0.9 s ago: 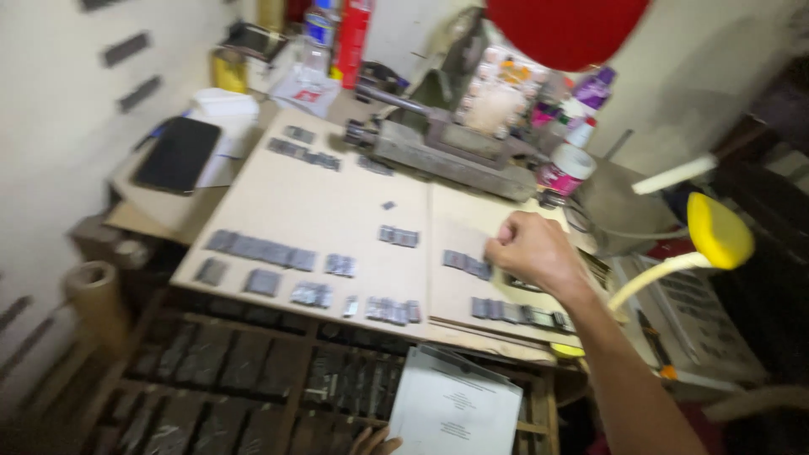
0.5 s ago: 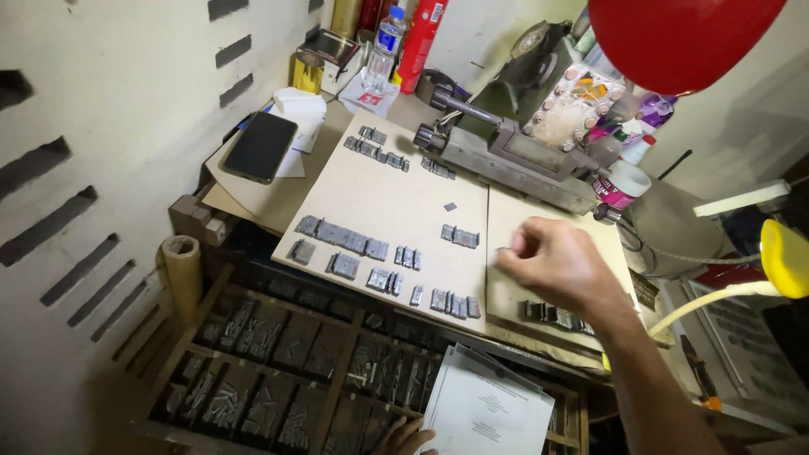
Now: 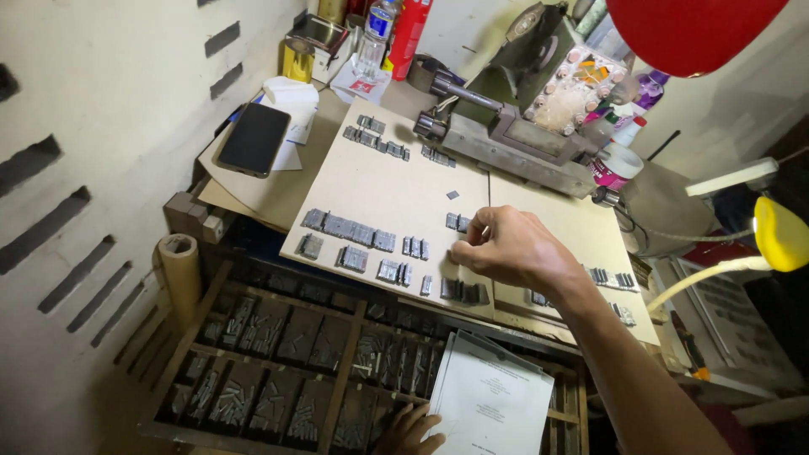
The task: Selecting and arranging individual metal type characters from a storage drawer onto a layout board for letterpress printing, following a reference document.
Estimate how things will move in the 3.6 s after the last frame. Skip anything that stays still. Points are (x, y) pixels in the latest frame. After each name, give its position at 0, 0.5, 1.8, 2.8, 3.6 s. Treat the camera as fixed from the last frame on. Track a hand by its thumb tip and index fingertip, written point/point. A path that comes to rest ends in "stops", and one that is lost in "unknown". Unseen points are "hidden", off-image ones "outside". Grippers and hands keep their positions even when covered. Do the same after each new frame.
right hand: (454, 254)/(468, 258) (442, 253)/(456, 258) (441, 256)/(455, 259) (451, 242)/(446, 259) (450, 251)/(454, 265)

